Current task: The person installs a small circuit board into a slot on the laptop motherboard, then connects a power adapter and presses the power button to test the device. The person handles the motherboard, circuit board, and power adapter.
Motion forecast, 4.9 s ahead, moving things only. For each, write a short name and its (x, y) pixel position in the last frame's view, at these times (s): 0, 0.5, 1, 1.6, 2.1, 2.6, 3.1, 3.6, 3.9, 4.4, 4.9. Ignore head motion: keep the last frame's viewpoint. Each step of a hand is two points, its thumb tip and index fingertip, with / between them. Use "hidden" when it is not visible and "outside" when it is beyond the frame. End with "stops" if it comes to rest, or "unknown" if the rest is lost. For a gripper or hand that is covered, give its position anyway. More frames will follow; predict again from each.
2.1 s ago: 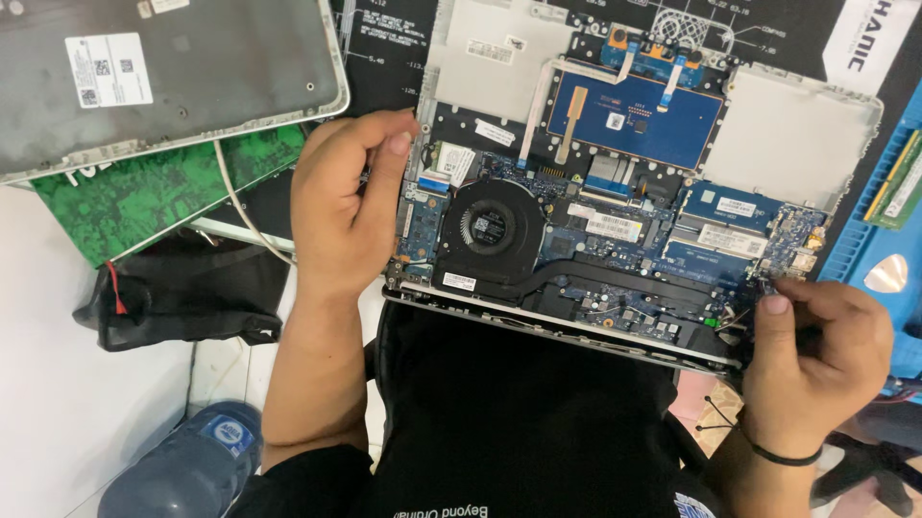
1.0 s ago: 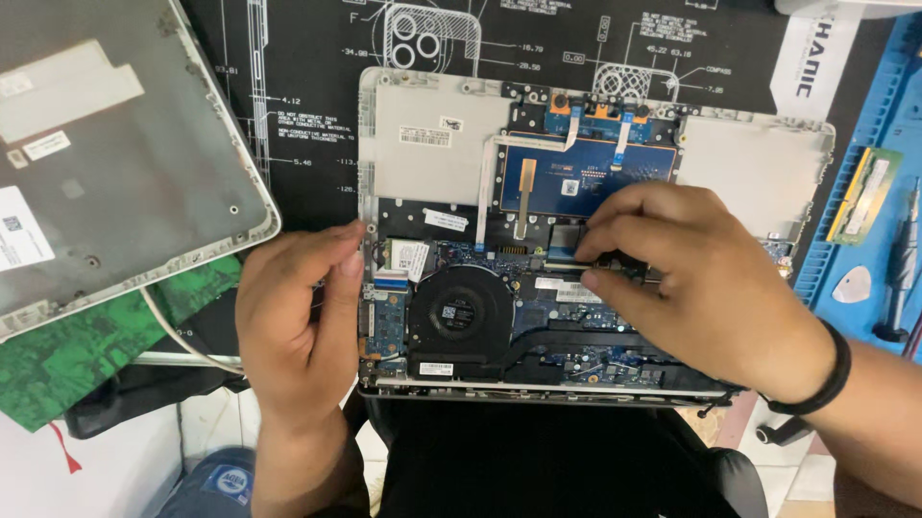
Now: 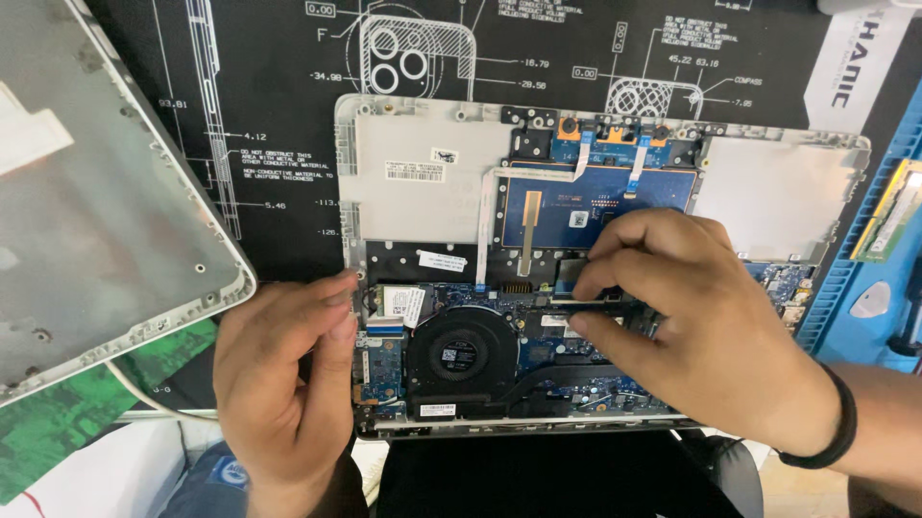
left hand: (350, 307)/(340, 302) (349, 313)/(339, 304) (346, 316)/(332, 313) (345, 315)/(330, 310) (350, 316)/(329, 306) (363, 326)/(332, 310) (368, 325)/(333, 307) (365, 328)/(329, 308) (363, 330)/(327, 311) stops
right hand: (584, 328)/(588, 294) (578, 316)/(587, 297) (611, 308)/(598, 280) (632, 299)/(556, 282) (634, 303)/(561, 274) (657, 281)/(556, 270) (643, 289)/(567, 276) (636, 299)/(560, 273) (630, 298)/(558, 276) (604, 297)/(558, 264) (573, 289)/(566, 266)

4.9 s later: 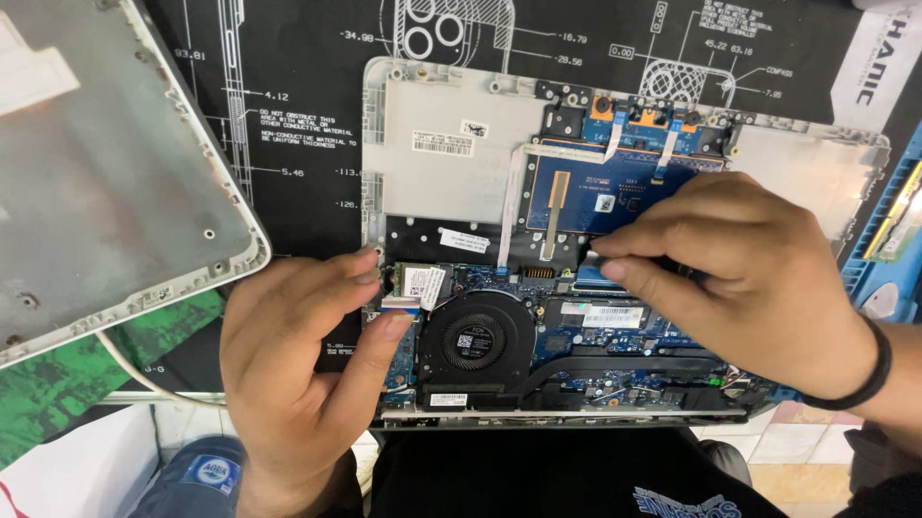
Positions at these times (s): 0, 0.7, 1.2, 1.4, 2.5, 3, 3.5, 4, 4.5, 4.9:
wide dark ribbon cable with blue tab: (595, 269) (595, 270) (593, 269) (592, 270) (593, 269) (595, 271) (605, 282) (609, 289) (610, 292) (606, 279)
left hand: (403, 309)/(367, 282) (403, 314)/(366, 283) (403, 319)/(365, 290) (407, 317)/(369, 287) (407, 316)/(369, 287) (404, 313)/(368, 288) (392, 307)/(374, 287) (386, 303)/(376, 285) stops
right hand: (616, 275)/(610, 250) (617, 279)/(603, 261) (608, 303)/(613, 271) (608, 302)/(615, 276) (604, 289)/(614, 274) (595, 289)/(627, 260) (636, 317)/(597, 298) (622, 352)/(616, 299) (628, 364)/(616, 298) (627, 343)/(626, 283)

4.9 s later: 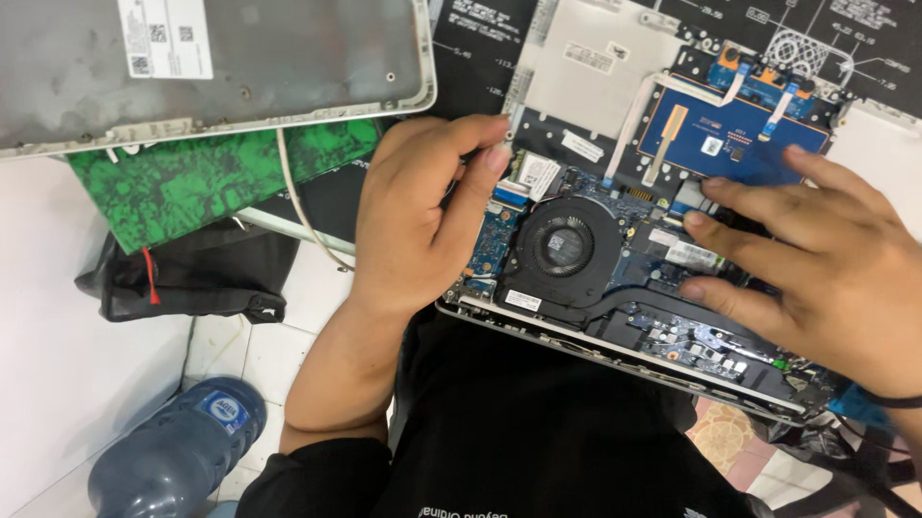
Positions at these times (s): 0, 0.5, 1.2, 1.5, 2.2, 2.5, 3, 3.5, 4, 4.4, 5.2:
white ribbon cable with blue tab: (510, 193) (510, 193) (510, 193) (510, 193) (499, 193) (493, 191) (481, 186) (479, 188) (470, 176) (466, 169) hidden
left hand: (501, 153)/(500, 123) (471, 196)/(471, 172) (483, 231)/(483, 200) (493, 240)/(488, 189) (481, 241)/(437, 138) (478, 236)/(431, 131) (471, 245)/(430, 142) (472, 243)/(429, 141) (476, 241)/(433, 137) (472, 231)/(427, 139) (474, 230)/(418, 134)
right hand: (690, 290)/(702, 230) (706, 279)/(715, 230) (789, 279)/(798, 235) (838, 264)/(855, 230) (526, 234)/(521, 202) (518, 233)/(520, 205) (511, 223)/(519, 197) (514, 229)/(523, 208) (552, 218)/(536, 190) (547, 221)/(487, 203) (562, 233)/(494, 205)

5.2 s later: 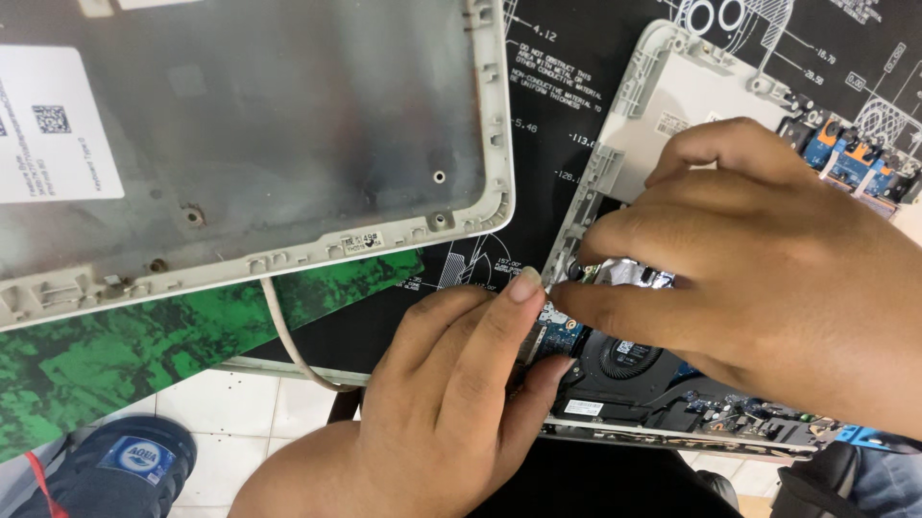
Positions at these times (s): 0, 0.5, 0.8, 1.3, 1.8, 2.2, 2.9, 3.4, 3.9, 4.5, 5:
left hand: (558, 352)/(526, 277) (557, 348)/(524, 275) (558, 346)/(529, 272) (562, 349)/(533, 275) (559, 352)/(536, 278) (563, 353)/(533, 276) (563, 350)/(534, 276) (565, 352)/(540, 275) (562, 352)/(544, 277) (561, 359)/(544, 280) (562, 361)/(558, 287)
right hand: (653, 340)/(575, 313) (630, 327)/(575, 305) (627, 329)/(576, 309) (621, 325)/(575, 310) (608, 320)/(571, 306) (605, 318)/(574, 305) (622, 337)/(575, 312) (614, 322)/(574, 311) (603, 328)/(574, 305) (582, 335)/(584, 308) (595, 304)/(596, 270)

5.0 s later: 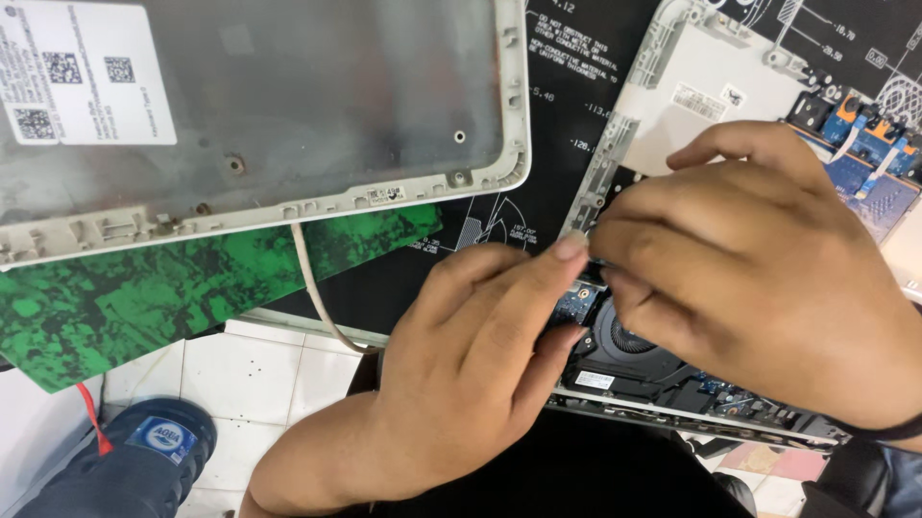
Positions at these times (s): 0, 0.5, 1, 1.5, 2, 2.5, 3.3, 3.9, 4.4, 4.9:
white ribbon cable with blue tab: hidden (602, 270) (600, 275) (598, 268) (596, 270) (587, 274) stops
left hand: (574, 325)/(571, 240) (571, 328)/(579, 246) (560, 327)/(560, 250) (565, 332)/(557, 257) (567, 340)/(584, 290) stops
right hand: (610, 274)/(611, 238) (619, 267)/(646, 244) (625, 272)/(643, 235) (625, 273)/(630, 247) (639, 278)/(630, 253) (607, 283)/(590, 258) (612, 298)/(586, 266) (617, 294)/(578, 260) (620, 295)/(567, 264) (618, 283)/(559, 252)

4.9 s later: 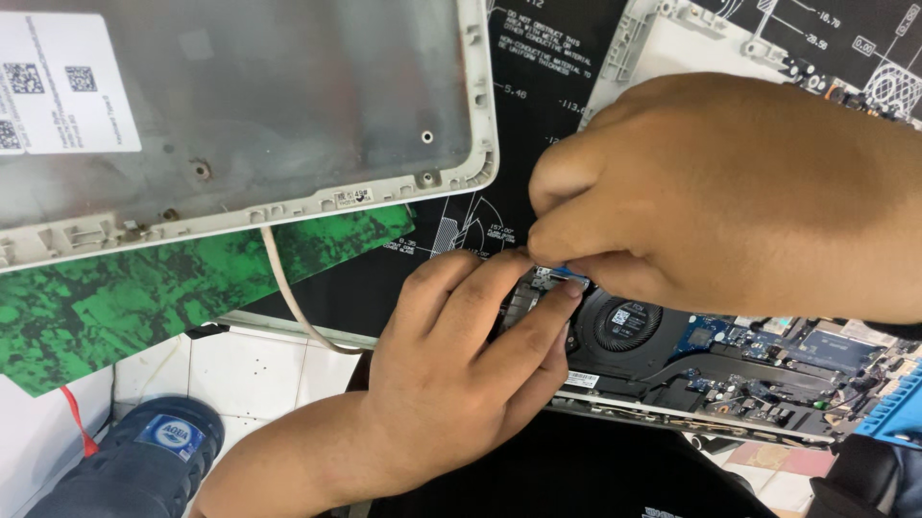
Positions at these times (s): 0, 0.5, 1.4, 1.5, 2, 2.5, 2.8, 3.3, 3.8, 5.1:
left hand: (551, 332)/(570, 285) (553, 336)/(571, 285) (555, 331)/(569, 288) (555, 330)/(569, 289) (554, 329)/(569, 288) (555, 327)/(570, 290) (554, 328)/(569, 290) (554, 328)/(569, 290) (555, 326)/(568, 292) (556, 330)/(555, 252)
right hand: (603, 282)/(544, 252) (601, 275)/(542, 257) (596, 283)/(568, 254) (591, 280)/(564, 255) (581, 276)/(556, 253) (582, 284)/(559, 253) (583, 281)/(567, 254) (577, 279)/(559, 254) (583, 282)/(565, 257) (606, 305)/(594, 271)

